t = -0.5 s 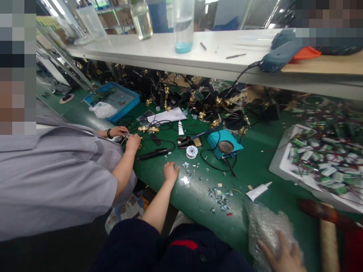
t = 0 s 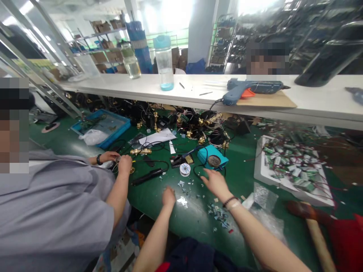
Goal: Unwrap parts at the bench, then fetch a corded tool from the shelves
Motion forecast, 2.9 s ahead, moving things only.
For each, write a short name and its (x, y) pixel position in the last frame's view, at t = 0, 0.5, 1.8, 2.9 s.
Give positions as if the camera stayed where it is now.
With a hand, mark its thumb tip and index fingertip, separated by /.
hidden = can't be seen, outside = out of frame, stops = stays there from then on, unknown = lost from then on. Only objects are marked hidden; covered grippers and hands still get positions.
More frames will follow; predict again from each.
white solder wire spool: (185, 170) (198, 182) (222, 140) (232, 165)
left hand: (172, 190)/(172, 191) (188, 195)/(188, 200) (189, 209)/(192, 216) (208, 180)/(210, 188)
right hand: (204, 178)/(205, 171) (197, 179)/(194, 177) (217, 143)/(222, 137) (219, 167)/(213, 157)

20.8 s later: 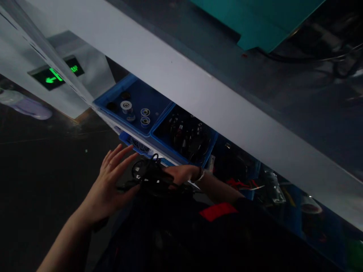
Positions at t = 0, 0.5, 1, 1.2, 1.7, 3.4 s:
black corded fan with wire grille: (152, 180) (143, 194) (166, 204) (206, 244) outside outside
left hand: (139, 181)/(139, 153) (122, 210)/(141, 176) (165, 208)/(169, 187) (209, 257)/(206, 225) outside outside
right hand: (167, 194)/(163, 186) (167, 170)/(152, 170) (188, 187)/(181, 188) (239, 203)/(224, 196) outside outside

